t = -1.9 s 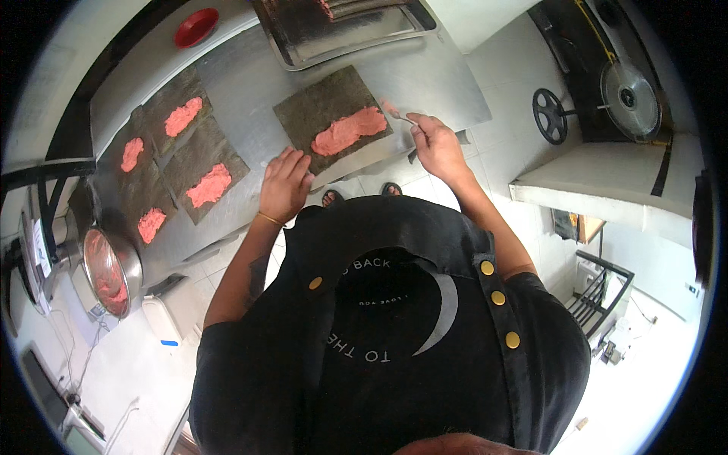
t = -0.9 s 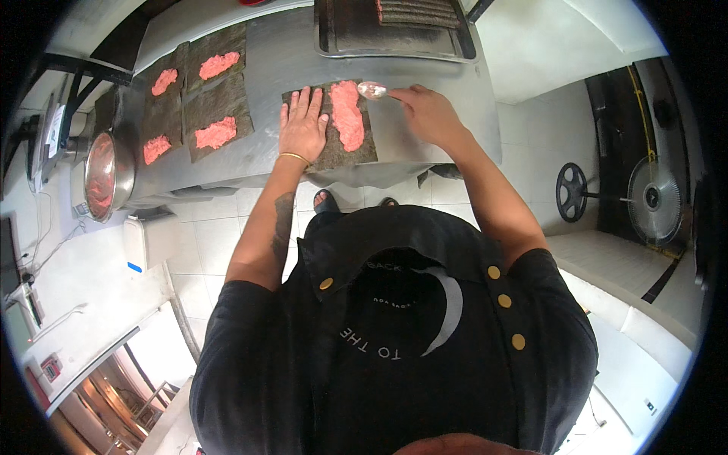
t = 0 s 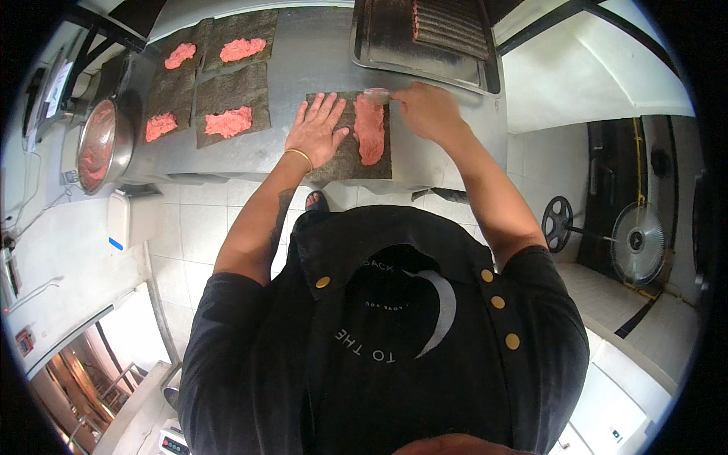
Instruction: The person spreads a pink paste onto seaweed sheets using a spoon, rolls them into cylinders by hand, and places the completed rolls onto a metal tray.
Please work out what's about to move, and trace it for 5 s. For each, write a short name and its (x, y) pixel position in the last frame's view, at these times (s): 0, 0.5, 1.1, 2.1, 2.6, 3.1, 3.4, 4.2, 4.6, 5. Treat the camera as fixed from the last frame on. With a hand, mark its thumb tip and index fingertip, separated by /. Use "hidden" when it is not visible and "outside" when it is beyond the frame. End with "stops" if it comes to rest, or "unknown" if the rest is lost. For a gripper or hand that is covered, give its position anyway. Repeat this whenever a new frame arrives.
metal spoon: (391, 97) (394, 125) (391, 149) (391, 148) (390, 121) (389, 93) (388, 141) (385, 110) (415, 156) (353, 142)
right hand: (407, 109)/(400, 105) (409, 126)/(401, 123) (405, 146)/(399, 146) (401, 145)/(396, 143) (402, 126)/(396, 125) (399, 95)/(394, 94) (402, 138)/(396, 137) (396, 115)/(389, 115) (420, 173)/(417, 165) (352, 169)/(355, 154)

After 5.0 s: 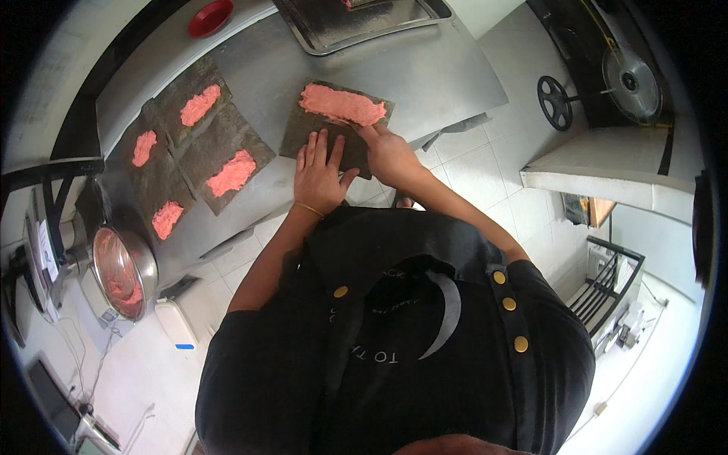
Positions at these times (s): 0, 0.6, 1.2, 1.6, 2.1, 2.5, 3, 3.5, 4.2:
metal spoon: (356, 126) (389, 131) (389, 130) (387, 107) (390, 93) (363, 103) (337, 95) (383, 110) (326, 85)
left hand: (355, 170)/(338, 137) (359, 179)/(342, 136) (358, 180)/(341, 136) (349, 163)/(334, 137) (324, 148)/(315, 139) (310, 146)/(300, 140) (310, 147)/(299, 141) (311, 147)/(299, 141) (310, 146)/(294, 131)
right hand: (370, 150)/(365, 136) (401, 152)/(398, 140) (403, 151)/(398, 137) (403, 116)/(402, 110) (399, 92)/(399, 90) (369, 90)/(366, 92) (345, 83)/(344, 85) (388, 94)/(384, 97) (333, 76)/(333, 77)

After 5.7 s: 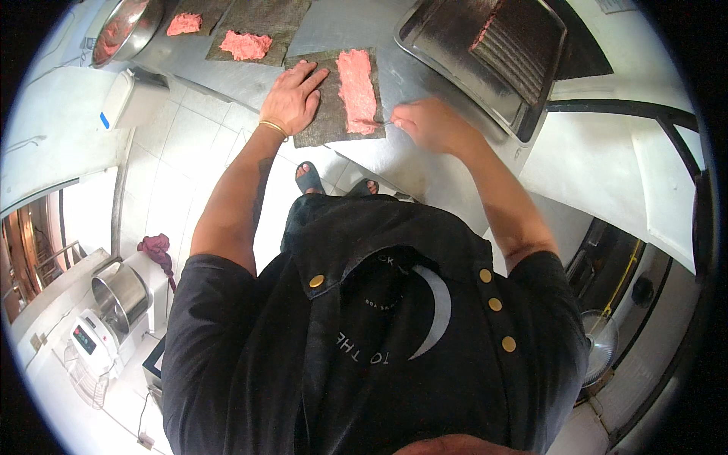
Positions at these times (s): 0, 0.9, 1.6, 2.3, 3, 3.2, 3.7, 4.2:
metal spoon: (384, 123) (384, 90) (401, 110) (384, 133) (389, 141) (408, 123) (400, 95) (402, 110)
left hand: (315, 91)/(324, 70) (358, 60)/(371, 56) (346, 54)/(354, 40) (321, 101)/(322, 79) stops
right hand: (402, 115)/(399, 113) (401, 108)/(390, 93) (420, 132)/(407, 116) (412, 136)/(396, 128) (414, 146)/(400, 136) (435, 130)/(421, 125) (425, 112)/(409, 100) (421, 125)/(408, 111)

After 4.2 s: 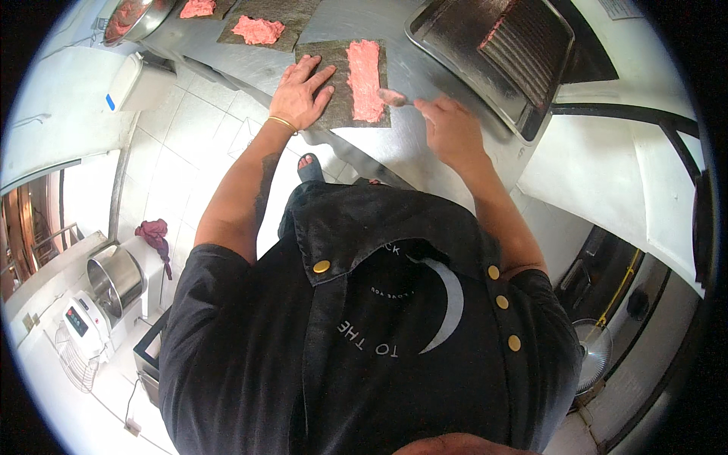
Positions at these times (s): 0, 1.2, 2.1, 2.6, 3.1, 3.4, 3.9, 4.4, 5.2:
metal spoon: (409, 102) (382, 134) (416, 116) (390, 103) (395, 76) (398, 125) (395, 109) (398, 112) (396, 45)
right hand: (428, 118)/(416, 103) (406, 150)/(391, 137) (441, 126)/(425, 116) (421, 113)/(401, 103) (422, 83)/(406, 76) (424, 126)/(403, 120) (423, 109)/(405, 106) (424, 115)/(408, 111) (414, 57)/(403, 48)

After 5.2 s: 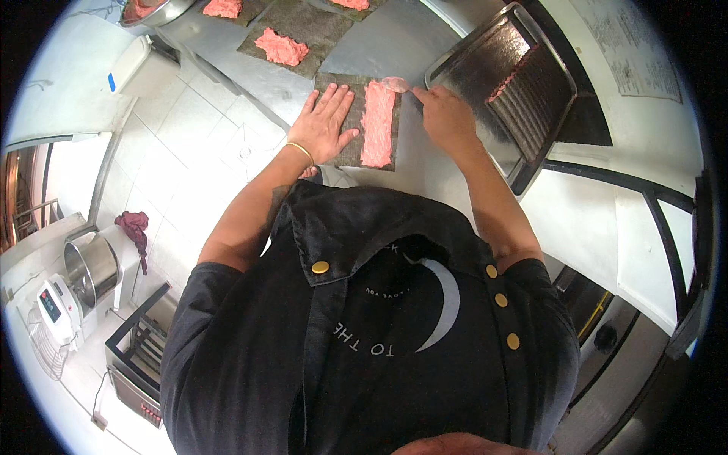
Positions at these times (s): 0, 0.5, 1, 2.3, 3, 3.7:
seaweed sheet with pink paste: (355, 121) (355, 122) hidden hidden (360, 140) (398, 135)
metal spoon: (411, 89) (399, 91) (403, 67) (414, 89) (415, 139) (440, 222)
right hand: (426, 104)/(417, 93) (417, 100)/(405, 92) (422, 76)/(411, 70) (410, 106)/(421, 91) (397, 157)/(426, 143) (426, 242)/(439, 230)

